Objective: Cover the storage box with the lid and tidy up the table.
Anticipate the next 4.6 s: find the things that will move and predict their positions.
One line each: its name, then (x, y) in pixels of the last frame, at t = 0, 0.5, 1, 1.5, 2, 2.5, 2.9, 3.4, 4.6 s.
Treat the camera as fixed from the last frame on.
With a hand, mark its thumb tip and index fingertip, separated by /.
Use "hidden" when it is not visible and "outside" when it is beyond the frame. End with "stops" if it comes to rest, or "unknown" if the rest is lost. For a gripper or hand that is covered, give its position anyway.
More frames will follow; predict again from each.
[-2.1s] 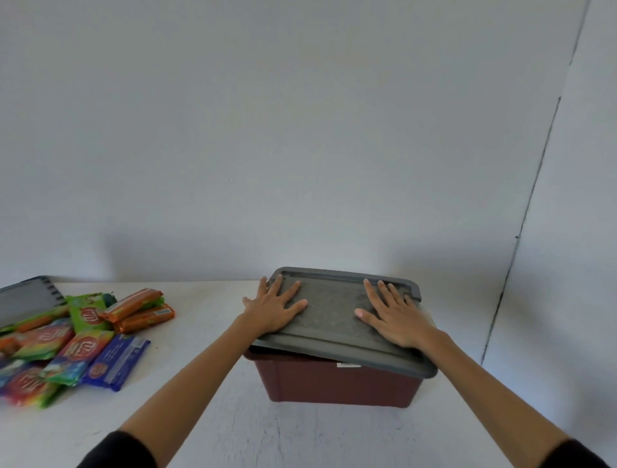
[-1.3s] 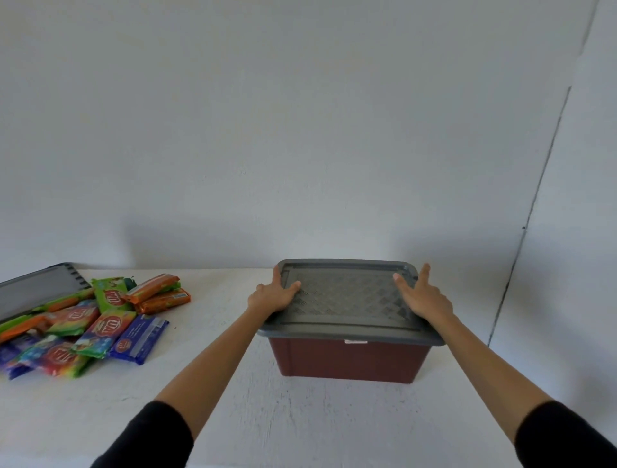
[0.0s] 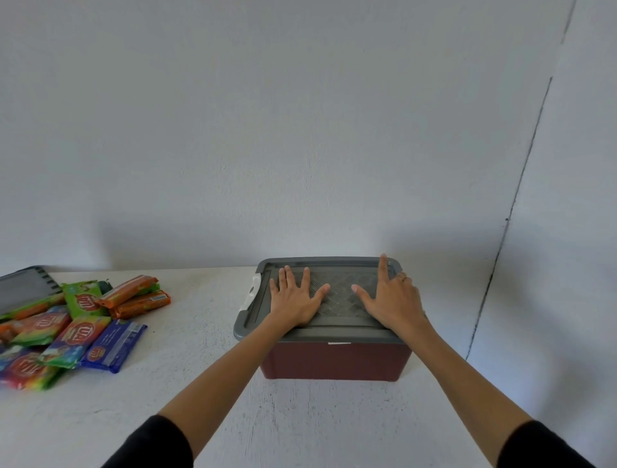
gray plastic lid: (331, 298) (331, 293) (333, 293) (332, 286) (334, 289) (334, 275) (334, 260) (334, 248) (332, 243)
brown storage box: (334, 357) (334, 357) (334, 357) (334, 357) (331, 356) (333, 328) (333, 305) (332, 290) (332, 281)
left hand: (326, 286)/(304, 265) (307, 282)/(282, 254) (313, 295)/(290, 256) (323, 311)/(315, 284) (331, 348)/(322, 291) (331, 321)/(324, 271) (328, 294)/(323, 253) (325, 275)/(321, 240) (321, 290)/(312, 250)
right hand: (352, 285)/(386, 251) (349, 294)/(371, 265) (349, 295)/(364, 272) (338, 313)/(341, 289) (336, 356)/(340, 299) (339, 320)/(338, 274) (337, 293)/(336, 254) (336, 276)/(333, 242) (332, 289)/(342, 248)

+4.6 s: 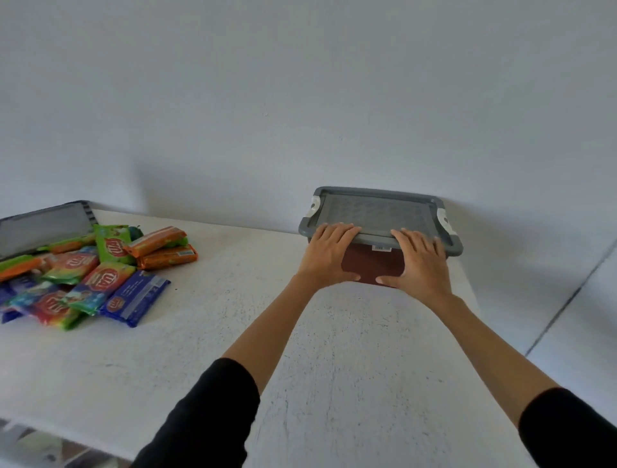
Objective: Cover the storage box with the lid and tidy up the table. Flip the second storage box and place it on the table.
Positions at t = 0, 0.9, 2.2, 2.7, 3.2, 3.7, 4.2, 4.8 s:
brown storage box: (372, 262) hidden hidden hidden (371, 247) stops
brown storage box: hidden outside outside outside (42, 214) (208, 266) (268, 303) (275, 301)
left hand: (361, 278)/(357, 228) outside outside outside (17, 191)/(1, 169) (188, 240)/(168, 217) (345, 269)/(277, 237) (247, 220)/(253, 197)
right hand: (375, 279)/(395, 231) (3, 319)/(34, 247) outside outside (74, 199)/(115, 174) (225, 246)/(247, 218) (321, 253)/(307, 238) (293, 267)/(284, 243)

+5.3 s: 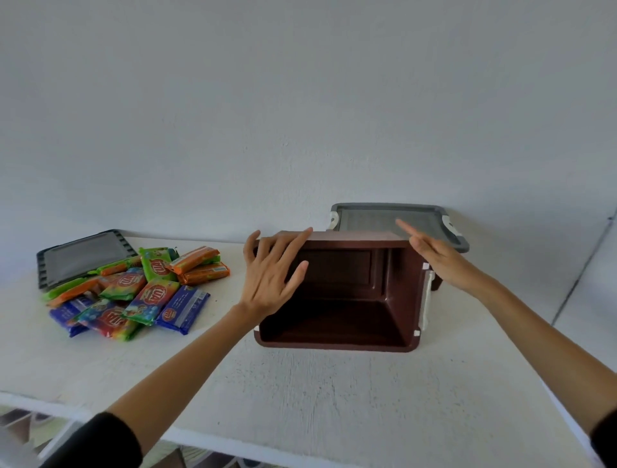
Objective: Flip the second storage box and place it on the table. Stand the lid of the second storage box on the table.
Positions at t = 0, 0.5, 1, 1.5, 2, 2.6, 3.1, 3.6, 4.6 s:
brown storage box: (342, 291) (340, 295) (381, 333) (380, 331) (379, 331) (385, 332) (373, 320) stops
gray plastic lid: (85, 258) (85, 258) (85, 258) (85, 258) (85, 258) (85, 258) (85, 258) (85, 258) (75, 231)
left hand: (303, 256)/(305, 228) (293, 282)/(275, 242) (324, 293)/(315, 257) (318, 293)/(319, 247) (319, 287)/(312, 254) (317, 265)/(306, 247) (200, 250)/(194, 240) (74, 239)/(70, 234) (81, 250)/(50, 238)
right hand: (410, 237)/(396, 218) (384, 284)/(404, 246) (424, 294)/(438, 261) (425, 302)/(440, 265) (427, 320)/(434, 287) (419, 277)/(424, 256) (226, 252)/(227, 230) (101, 240)/(104, 224) (90, 244)/(106, 220)

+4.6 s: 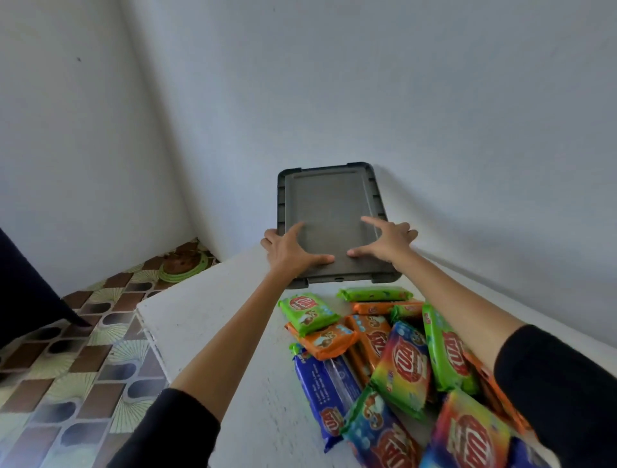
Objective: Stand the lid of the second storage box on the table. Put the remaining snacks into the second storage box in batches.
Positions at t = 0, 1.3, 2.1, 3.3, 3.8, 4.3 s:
gray plastic lid: (331, 222) outside outside outside stops
rainbow snack packet: (468, 439) (468, 439) (468, 439) (468, 439) (473, 450) (473, 456)
blue snack packet: (525, 455) (525, 455) (525, 455) (525, 455) outside outside

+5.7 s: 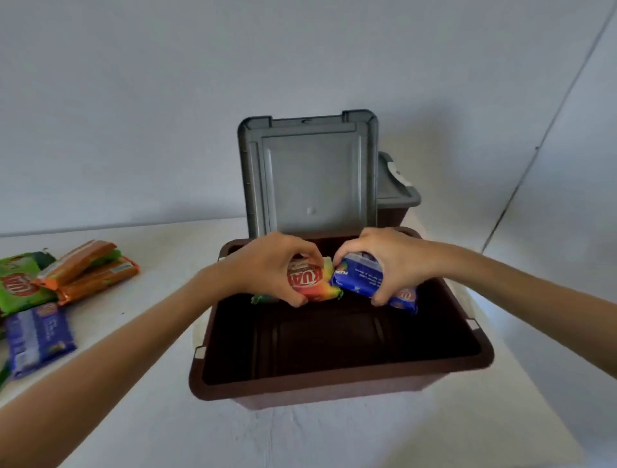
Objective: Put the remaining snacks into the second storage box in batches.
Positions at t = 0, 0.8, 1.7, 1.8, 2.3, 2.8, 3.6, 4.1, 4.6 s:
rainbow snack packet: (301, 280) (309, 312) (294, 318) stops
blue snack packet: (374, 282) (355, 307) stops
rainbow snack packet: outside outside outside outside outside (9, 382) (2, 390) (149, 252) (296, 286)
blue snack packet: (39, 338) (39, 338) (39, 338) (39, 338) (27, 346) (54, 337) (91, 323) (235, 213) (372, 282)
left hand: (315, 305)/(325, 265) (313, 322)/(320, 284) (255, 243)/(256, 236) (197, 243)/(199, 236) outside outside outside (161, 258)/(170, 224) (311, 300)/(327, 264)
right hand: (365, 303)/(330, 262) (367, 303)/(349, 287) (277, 257)/(269, 239) (225, 249)/(216, 233) (13, 367)/outside (24, 354)/(54, 349) (57, 352)/(40, 326) (217, 230)/(181, 191) (368, 304)/(330, 268)

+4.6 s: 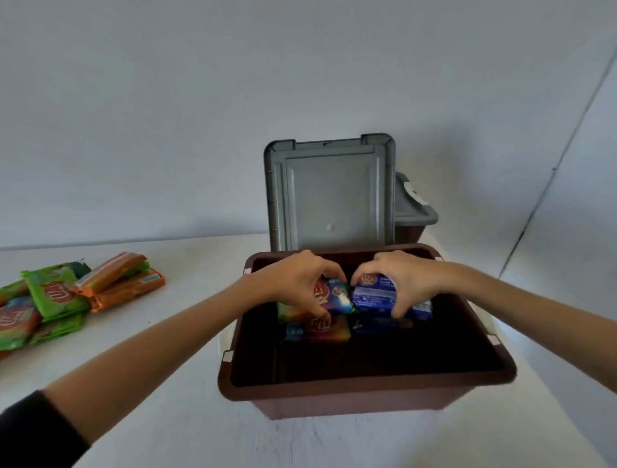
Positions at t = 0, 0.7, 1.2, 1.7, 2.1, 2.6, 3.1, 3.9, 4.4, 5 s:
rainbow snack packet: (316, 299) (326, 325) (318, 323) stops
blue snack packet: (390, 297) (376, 317) stops
blue snack packet: outside outside outside outside outside outside outside outside (230, 256) (328, 314)
rainbow snack packet: (14, 323) (14, 323) (14, 323) (14, 323) (10, 325) (11, 329) (32, 353) (105, 285) (313, 241) (380, 307)
left hand: (332, 313)/(346, 278) (330, 330)/(352, 297) (338, 300)/(340, 274) (119, 273)/(119, 254) outside outside outside outside (247, 277)/(252, 224) (327, 328)/(356, 287)
right hand: (387, 318)/(349, 283) (379, 313)/(352, 299) (359, 311)/(342, 280) (165, 274)/(145, 253) (1, 347)/outside outside (16, 363)/outside (79, 316)/(38, 282) (299, 266)/(264, 225) (382, 322)/(348, 288)

